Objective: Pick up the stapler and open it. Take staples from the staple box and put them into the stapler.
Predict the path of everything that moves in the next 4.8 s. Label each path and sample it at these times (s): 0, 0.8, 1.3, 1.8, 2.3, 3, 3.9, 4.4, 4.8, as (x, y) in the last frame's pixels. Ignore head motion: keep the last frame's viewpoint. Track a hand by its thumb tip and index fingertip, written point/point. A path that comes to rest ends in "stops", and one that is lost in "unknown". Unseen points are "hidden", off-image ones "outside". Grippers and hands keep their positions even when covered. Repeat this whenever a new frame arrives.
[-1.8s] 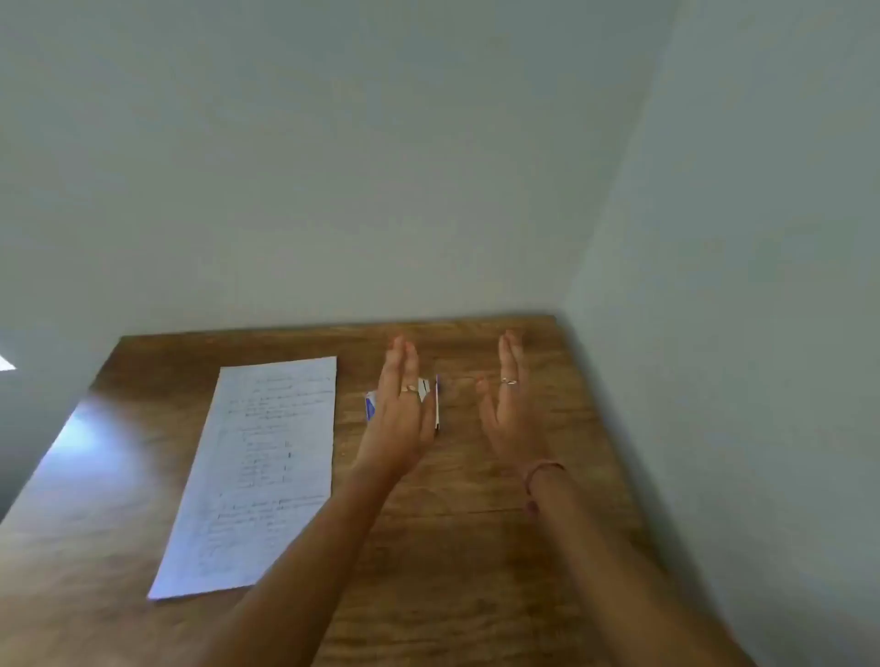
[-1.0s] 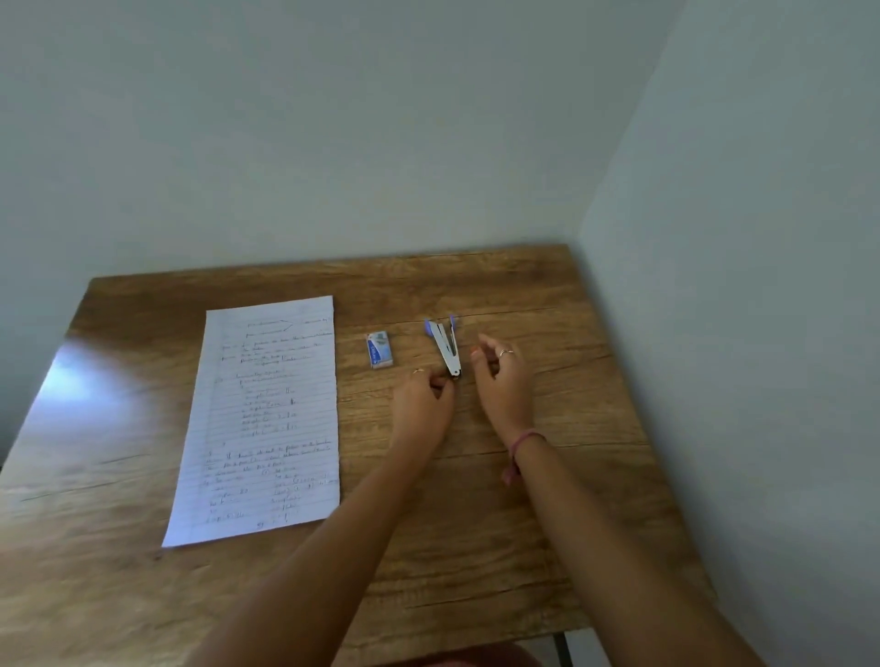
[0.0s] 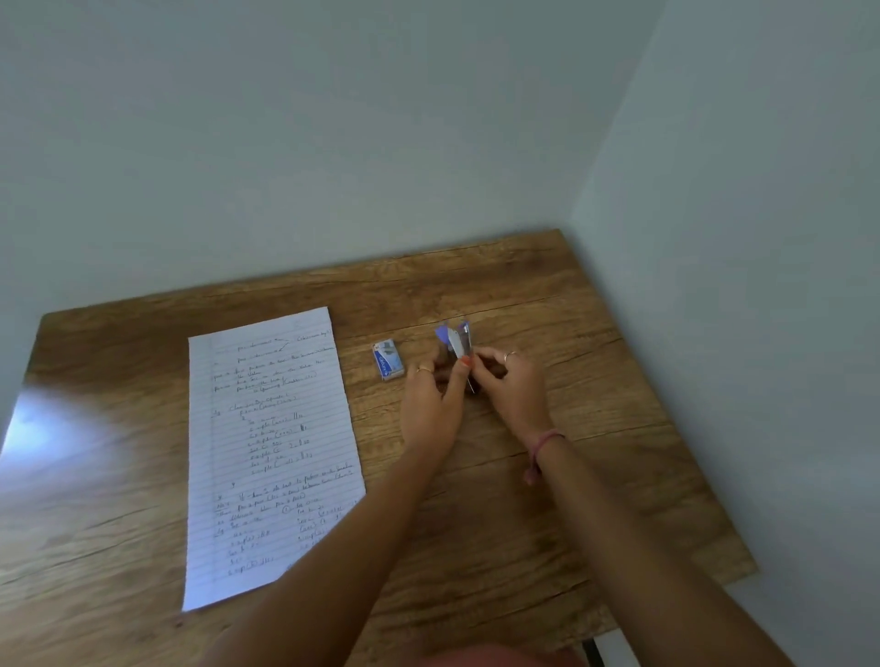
silver stapler with blue ends: (459, 349) (467, 365) (461, 376) (454, 367) (438, 354) (452, 369) (478, 382) (458, 394) (465, 403)
left hand: (466, 355)/(447, 348) (456, 375)/(444, 352) (447, 382)/(448, 354) (460, 379)/(452, 341) (441, 364)/(450, 352) (427, 364)/(429, 354) (476, 435)/(461, 397) (457, 367)/(479, 363) (467, 375)/(487, 372)
right hand: (469, 358)/(468, 352) (509, 352)/(522, 325) (443, 375)/(431, 355) (459, 369)/(448, 356) (441, 369)/(443, 358) (474, 349)/(478, 337) (483, 338)/(468, 328) (461, 328)/(433, 327) (472, 321)/(440, 319)

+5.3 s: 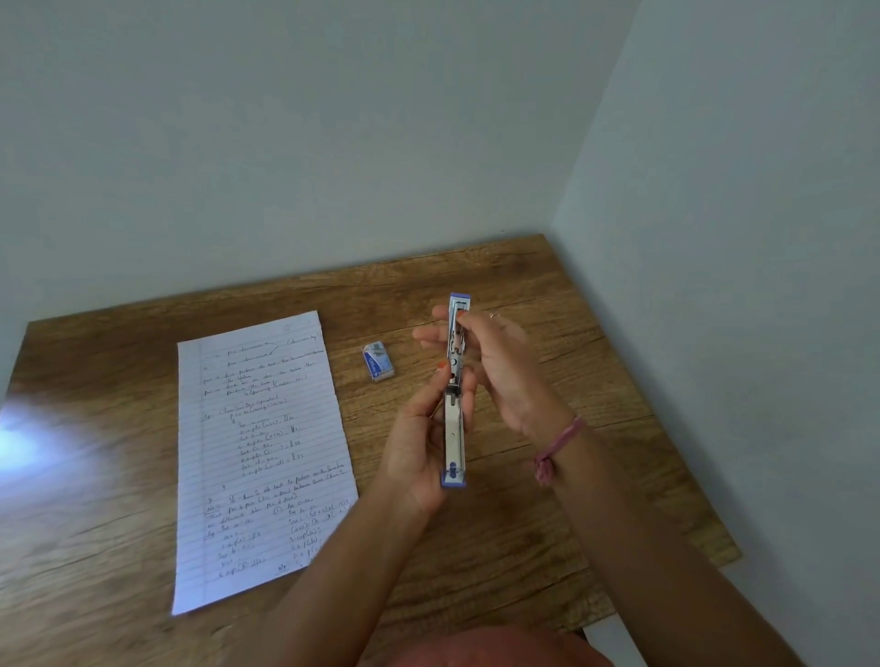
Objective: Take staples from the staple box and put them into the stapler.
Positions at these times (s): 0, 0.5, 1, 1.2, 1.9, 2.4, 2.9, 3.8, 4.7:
silver stapler with blue ends: (454, 389) (450, 387) (465, 396) (464, 402) (453, 413) (448, 408) (443, 407) (448, 420) (434, 416)
left hand: (457, 368)/(479, 365) (455, 367)/(472, 366) (471, 375)/(486, 379) (472, 381)/(485, 383) (459, 388)/(469, 384) (451, 382)/(463, 376) (452, 381)/(464, 377) (456, 385)/(466, 391) (441, 387)/(458, 388)
right hand: (460, 311)/(430, 312) (459, 330)/(426, 329) (468, 319)/(433, 325) (466, 335)/(432, 336) (456, 366)/(420, 369) (453, 366)/(451, 337) (462, 369)/(448, 359) (443, 396)/(452, 386) (459, 393)/(445, 379)

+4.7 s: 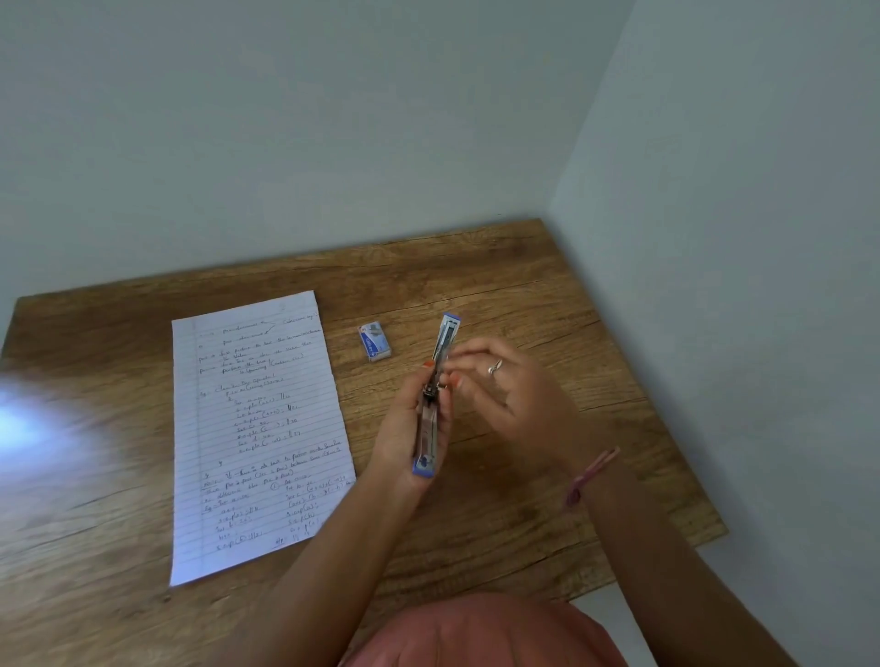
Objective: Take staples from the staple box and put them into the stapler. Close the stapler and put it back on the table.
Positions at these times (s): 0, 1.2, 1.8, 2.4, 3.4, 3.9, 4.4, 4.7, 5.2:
silver stapler with blue ends: (432, 393) (436, 402) (440, 400) (436, 400) (434, 356) (424, 367) (434, 379) (426, 366) (425, 336)
left hand: (439, 365)/(456, 366) (444, 373)/(458, 379) (445, 371)/(464, 378) (440, 370)/(458, 368) (436, 358)/(434, 345) (431, 352)/(434, 357) (433, 359)/(451, 365) (411, 374)/(440, 362) (368, 287)/(418, 328)
right hand: (457, 370)/(442, 357) (489, 372)/(461, 354) (488, 356)/(466, 327) (494, 340)/(464, 319) (466, 371)/(466, 353) (468, 365)/(477, 325) (460, 340)/(463, 315) (468, 353)/(464, 336) (469, 356)/(467, 337)

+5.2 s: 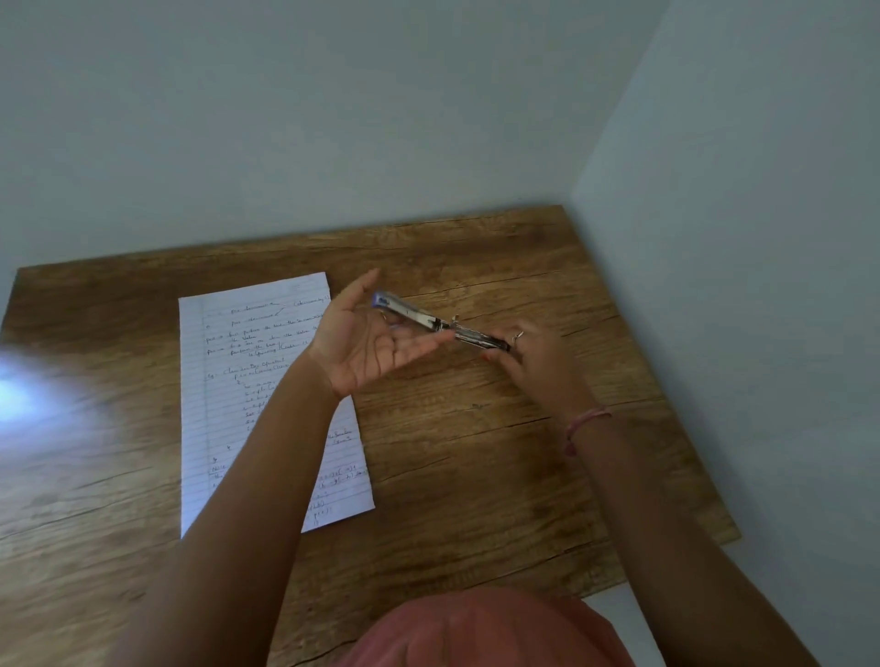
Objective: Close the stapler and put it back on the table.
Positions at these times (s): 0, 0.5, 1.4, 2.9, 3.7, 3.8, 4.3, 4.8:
silver stapler with blue ends: (443, 326) (465, 309) stops
small blue staple box: (389, 327) (386, 327) (414, 344) (421, 352) (403, 367) (404, 367) (411, 364) (413, 363)
left hand: (387, 273)/(435, 317) (400, 338)/(366, 303) (428, 361)/(404, 320) (421, 374)/(401, 333) stops
right hand: (486, 348)/(484, 328) (497, 338)/(514, 341) (472, 334)/(469, 318) (430, 334)/(435, 322) (412, 363)/(411, 359) (415, 360)/(415, 357) (407, 357)/(412, 350) (413, 348)/(421, 352)

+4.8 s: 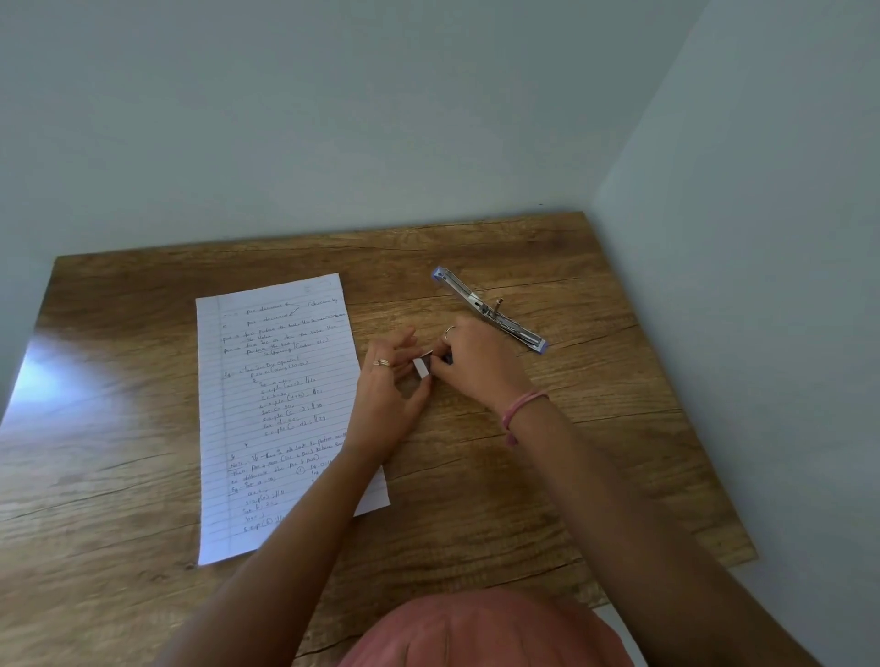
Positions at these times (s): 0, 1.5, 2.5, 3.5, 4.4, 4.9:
small blue staple box: (429, 363) (441, 349) (434, 350) (431, 355) (438, 351) (445, 350)
short strip of staples: (432, 353) (509, 372) hidden hidden hidden hidden
right hand: (429, 348)/(436, 352) (485, 408)/(482, 393) (434, 352)/(431, 339) (460, 362)/(436, 327) (453, 350)/(442, 327) (461, 347)/(448, 323)

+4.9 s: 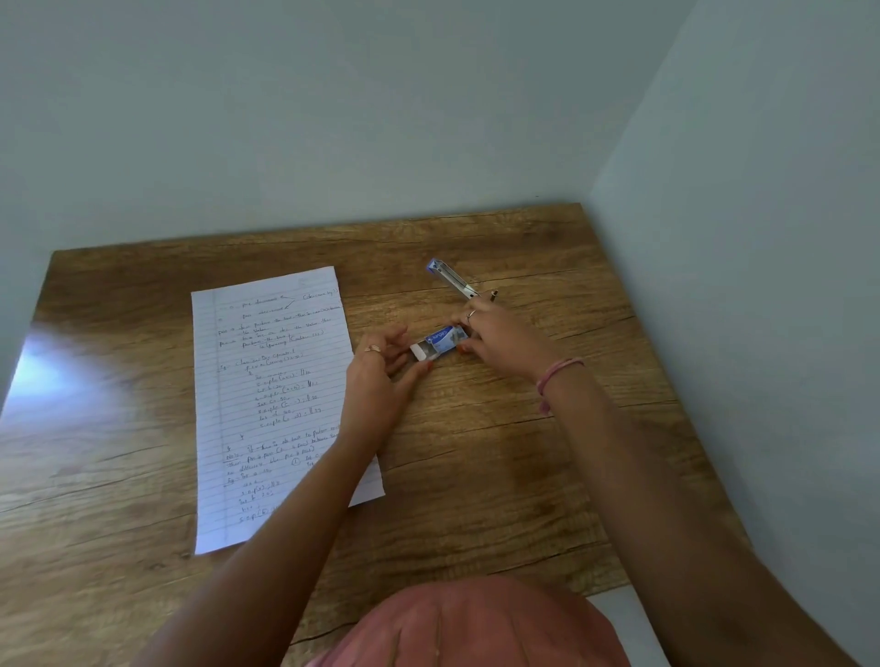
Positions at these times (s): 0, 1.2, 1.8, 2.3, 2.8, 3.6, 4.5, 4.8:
small blue staple box: (440, 342) (442, 340) (443, 340) (442, 341) (443, 340) (441, 341) (427, 335) (421, 330)
left hand: (428, 362)/(406, 326) (419, 359)/(421, 338) (422, 358)/(424, 343) (418, 359)/(417, 338) (419, 362)/(421, 351) (429, 352)/(417, 327) (436, 340)/(415, 317) (435, 340)/(415, 313)
right hand: (456, 339)/(443, 316) (457, 338)/(448, 313) (456, 338)/(447, 315) (456, 339)/(445, 314) (455, 337)/(446, 314) (454, 335)/(447, 320) (447, 359)/(443, 322) (480, 363)/(471, 336)

